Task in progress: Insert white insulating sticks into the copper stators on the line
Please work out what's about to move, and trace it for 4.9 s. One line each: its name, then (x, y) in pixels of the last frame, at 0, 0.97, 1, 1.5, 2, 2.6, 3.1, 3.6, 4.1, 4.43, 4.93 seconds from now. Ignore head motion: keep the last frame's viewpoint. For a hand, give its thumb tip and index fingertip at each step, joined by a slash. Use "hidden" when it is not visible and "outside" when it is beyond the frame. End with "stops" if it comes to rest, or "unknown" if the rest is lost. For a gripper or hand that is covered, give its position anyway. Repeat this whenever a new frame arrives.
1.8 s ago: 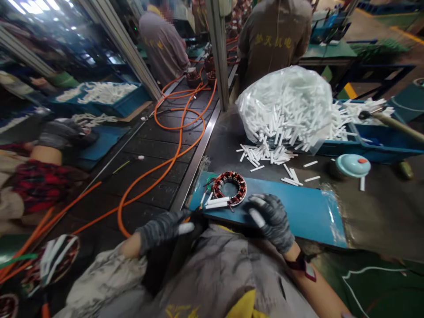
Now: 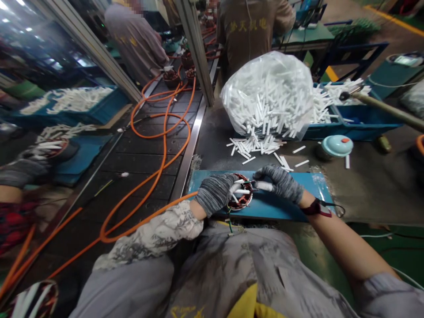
left hand: (238, 183)/(238, 178) (234, 185)/(235, 182) (234, 185)/(235, 182) (232, 188)/(232, 186) (243, 190)/(236, 190) (246, 180)/(244, 165) (235, 194)/(237, 187) (232, 191)/(238, 181) (240, 190)/(240, 182) (248, 195)/(247, 180) (219, 200)/(222, 184)
right hand: (253, 183)/(253, 180) (246, 186)/(237, 185) (245, 187)/(237, 186) (235, 190)/(235, 192) (244, 193)/(237, 180) (255, 189)/(251, 177) (246, 196)/(236, 192) (241, 193)/(238, 193) (244, 195)/(243, 183) (245, 192)/(246, 185) (239, 207)/(237, 203)

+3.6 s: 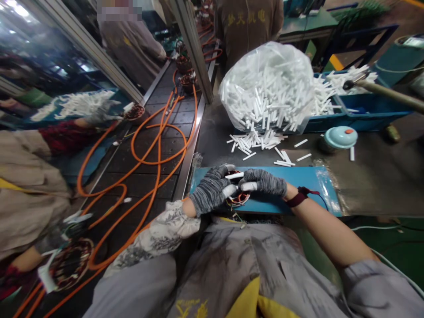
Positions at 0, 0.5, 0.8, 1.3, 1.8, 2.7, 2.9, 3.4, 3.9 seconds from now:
copper stator with orange cable: (235, 188) (235, 188) (234, 189) (230, 185) (223, 178) stops
white insulating stick: hidden hidden hidden (281, 163) (281, 163) (280, 160) (280, 159) (258, 176) hidden
left hand: (233, 187)/(238, 177) (240, 186)/(241, 178) (249, 190)/(247, 176) (220, 196)/(223, 180) (228, 192)/(226, 179) (226, 191)/(228, 181) (227, 192)/(228, 181) (228, 192)/(231, 182) (229, 194)/(233, 185)
right hand: (241, 188)/(239, 188) (244, 190)/(244, 179) (246, 187)/(247, 181) (240, 202)/(238, 198) unknown

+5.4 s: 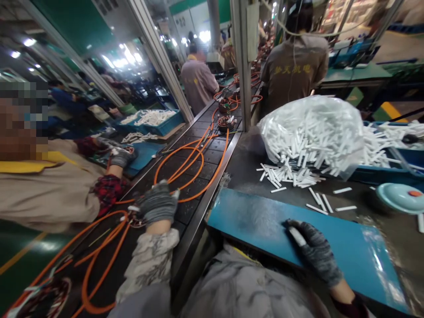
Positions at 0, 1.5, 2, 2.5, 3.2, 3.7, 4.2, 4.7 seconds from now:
copper stator with orange cable: (139, 215) hidden (127, 243) stops
copper stator with orange cable: (227, 125) (227, 125) (219, 145) (214, 158) (267, 214) stops
right hand: (289, 229)/(285, 224) (287, 228)/(283, 223) (288, 228)/(283, 223) (286, 226)/(282, 221) (296, 223)/(289, 208) (276, 217)/(266, 205) (268, 209)/(265, 208) (279, 213)/(276, 193)

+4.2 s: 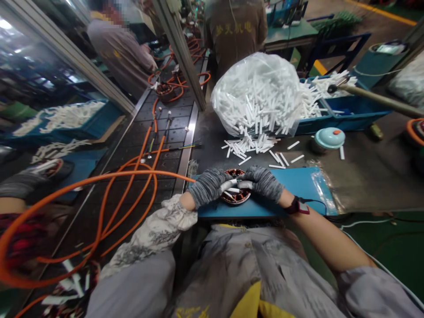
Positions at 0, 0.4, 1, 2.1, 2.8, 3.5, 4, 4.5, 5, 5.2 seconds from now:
copper stator with orange cable: (235, 187) (237, 187) (237, 186) (236, 187) (236, 184) (235, 185) (236, 185) (237, 185) (228, 175) (228, 174)
left hand: (232, 182)/(233, 177) (244, 184)/(238, 181) unknown
right hand: (237, 182)/(236, 182) (247, 182)/(242, 165) (250, 182)/(246, 168) (250, 183)/(246, 171) (252, 188)/(244, 180) (242, 186)/(237, 186) (246, 186)/(244, 182) (253, 201)/(250, 197) (234, 177)/(235, 190) (233, 179)/(233, 194)

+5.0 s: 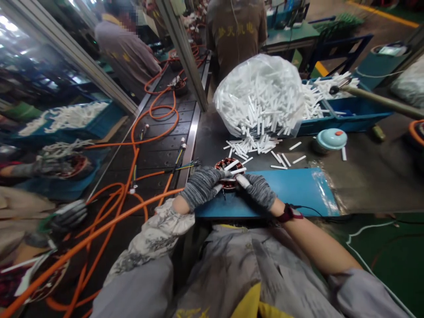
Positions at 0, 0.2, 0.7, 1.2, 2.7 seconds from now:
left hand: (220, 183)/(229, 173) (221, 189)/(230, 175) (236, 181)/(236, 168) (232, 184)/(227, 171) (235, 193)/(238, 182)
right hand: (235, 177)/(236, 190) (235, 179)/(235, 194) (252, 173)/(251, 180) (272, 166)/(270, 164) unknown

